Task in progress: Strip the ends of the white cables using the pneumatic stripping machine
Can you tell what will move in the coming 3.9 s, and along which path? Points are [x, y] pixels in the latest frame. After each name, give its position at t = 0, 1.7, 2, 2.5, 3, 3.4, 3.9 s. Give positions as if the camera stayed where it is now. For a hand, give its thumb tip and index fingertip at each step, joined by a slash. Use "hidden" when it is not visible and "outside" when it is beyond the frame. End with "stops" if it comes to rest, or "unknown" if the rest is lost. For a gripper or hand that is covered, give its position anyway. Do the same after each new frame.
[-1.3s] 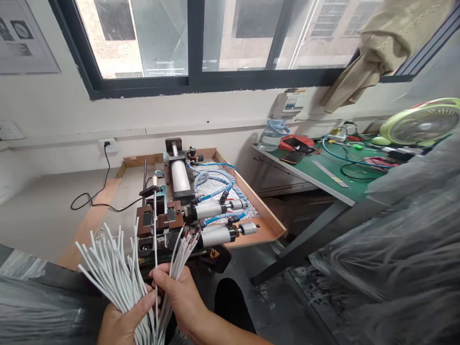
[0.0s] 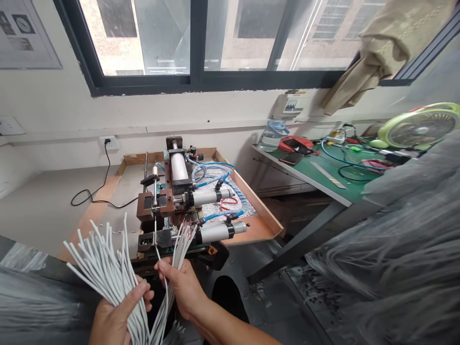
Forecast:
bundle of unstripped white cables: [119, 283] [114, 268] [120, 270] [114, 331] [126, 335] [116, 315] [118, 316]
bunch of stripped white cables: [175, 266] [180, 260] [188, 273] [194, 325] [184, 337] outside outside
single white cable: hidden [160, 251] [164, 277] outside outside [167, 335] hidden
left hand: [145, 284]/[142, 279] [144, 267]/[140, 266] [145, 267]/[146, 262] [150, 344]/[147, 325] outside [145, 318]/[144, 305] [129, 311]/[131, 299]
right hand: [162, 261]/[156, 269] [165, 259]/[159, 272] [173, 285]/[166, 298] [169, 331]/[165, 331] [163, 327]/[166, 333] [254, 272]/[252, 279] outside

